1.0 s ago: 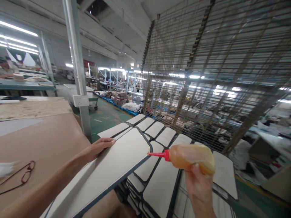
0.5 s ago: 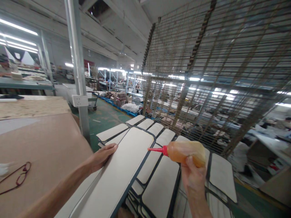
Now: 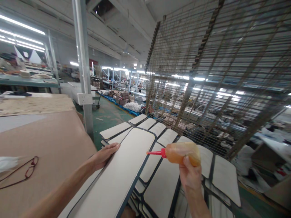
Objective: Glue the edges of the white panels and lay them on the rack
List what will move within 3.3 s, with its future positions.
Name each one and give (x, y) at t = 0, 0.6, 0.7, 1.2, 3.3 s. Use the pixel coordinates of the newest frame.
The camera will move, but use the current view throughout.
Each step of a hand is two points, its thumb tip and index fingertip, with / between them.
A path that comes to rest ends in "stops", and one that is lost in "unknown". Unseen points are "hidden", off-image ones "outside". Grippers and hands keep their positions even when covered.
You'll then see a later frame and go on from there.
glue bottle with red nozzle: (181, 153) (179, 157) (179, 158) (182, 163) (179, 172)
white panel with dark border: (117, 176) (116, 176) (119, 174) (128, 168) hidden
left hand: (123, 146)/(120, 150) (126, 144)/(123, 146) (127, 142)/(125, 145) (131, 139)/(130, 141) unknown
right hand: (185, 154)/(188, 149) (184, 159)/(187, 150) (184, 160)/(186, 154) (187, 165)/(188, 157) (184, 176)/(186, 162)

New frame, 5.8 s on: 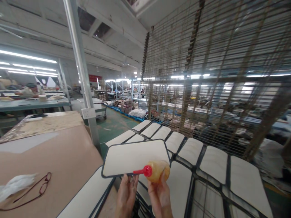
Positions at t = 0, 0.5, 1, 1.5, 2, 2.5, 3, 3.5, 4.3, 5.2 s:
glue bottle with red nozzle: (157, 171) (153, 167) (155, 173) (199, 153) (200, 156) (204, 163) (202, 168) (202, 170) (201, 170) (190, 165)
white panel with dark border: (134, 157) (132, 162) (128, 167) (123, 172) (116, 180) (118, 180) (116, 178) (116, 174) (118, 173) (123, 177)
left hand: (127, 174)/(128, 170) (114, 177)/(118, 168) (135, 149)/(136, 148) unknown
right hand: (164, 171)/(159, 166) (158, 166)/(156, 163) (164, 175)/(159, 170) (206, 155)/(208, 146) (207, 160)/(207, 146) (210, 168)/(209, 149) (208, 173)/(206, 146) (208, 176)/(208, 149) (203, 171)/(213, 161) (191, 167)/(200, 158)

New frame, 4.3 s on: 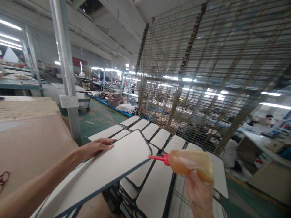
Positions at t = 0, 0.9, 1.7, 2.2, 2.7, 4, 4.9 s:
glue bottle with red nozzle: (188, 164) (179, 161) (179, 162) (174, 167) (169, 169) (170, 149) (178, 146)
white panel with dark border: (105, 170) (110, 174) (113, 173) (116, 172) (117, 169) (123, 172) (134, 167)
left hand: (114, 147)/(120, 143) (117, 150)/(122, 145) (119, 148)/(124, 144) (120, 146)/(124, 143) (121, 143)/(124, 141) (128, 145)/(128, 148) (133, 151)/(138, 144)
right hand: (190, 166)/(198, 156) (180, 162)/(188, 154) (181, 163)/(188, 155) (176, 169)/(183, 158) (172, 173)/(178, 158) (172, 150)/(180, 143) (179, 150)/(187, 145)

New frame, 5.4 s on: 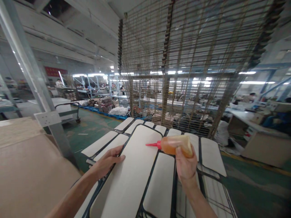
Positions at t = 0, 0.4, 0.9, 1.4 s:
glue bottle with red nozzle: (175, 145) (172, 158) (177, 152) (176, 149)
white panel with dark border: (129, 174) (128, 172) (131, 174) (141, 173)
left hand: (127, 157)/(132, 146) (126, 155)/(131, 145) (129, 158)/(134, 148) (138, 159)/(140, 151)
right hand: (177, 149)/(183, 143) (174, 161)/(180, 151) (178, 157)/(185, 149) (176, 156)/(183, 147)

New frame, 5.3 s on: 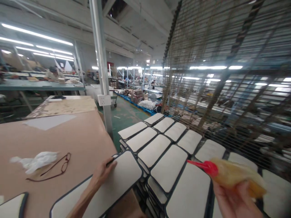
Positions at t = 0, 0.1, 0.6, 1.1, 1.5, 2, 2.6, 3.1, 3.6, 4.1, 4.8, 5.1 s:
glue bottle with red nozzle: (232, 176) (231, 168) (273, 176) outside outside outside outside (290, 196) (281, 201) (279, 207) (277, 210) (286, 214)
white panel with dark border: (104, 191) (111, 181) (149, 185) (167, 209) (165, 213) (152, 199) (141, 197) (133, 200) (131, 199) (128, 196) (127, 188) (130, 186)
left hand: (116, 160)/(116, 158) (125, 158)/(126, 156) (175, 175)/(174, 183) (198, 200)/(203, 208) (198, 201)/(198, 206) (183, 181)/(182, 184) (171, 166)/(165, 169) (167, 165)/(158, 168) (164, 165)/(159, 169) (162, 164)/(157, 168) (155, 156)/(151, 160) (153, 151)/(150, 153)
right hand: (241, 179)/(237, 170) (241, 170)/(237, 162) outside/(272, 154) outside/(290, 161) outside/(288, 162) outside outside outside outside outside/(283, 188) outside/(287, 188) outside

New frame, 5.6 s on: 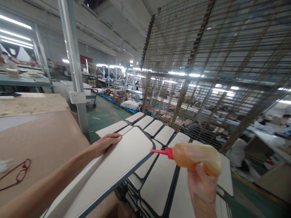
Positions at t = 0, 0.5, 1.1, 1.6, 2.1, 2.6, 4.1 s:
glue bottle with red nozzle: (194, 158) (190, 157) (181, 157) (180, 158) (180, 160) (178, 163) (173, 170)
white panel with dark border: (107, 173) (107, 174) (109, 176) (113, 174) (118, 169) (124, 164) (122, 153)
left hand: (124, 140)/(122, 141) (124, 142)/(121, 143) (123, 141)/(120, 143) (127, 137)/(124, 139) (131, 132)/(128, 134) (133, 129)/(130, 130) (125, 127)/(124, 128)
right hand: (197, 160)/(206, 151) (193, 158)/(198, 151) (185, 158)/(190, 150) (183, 159)/(187, 151) (184, 162)/(186, 155) (184, 165)/(185, 156) (178, 173)/(179, 156)

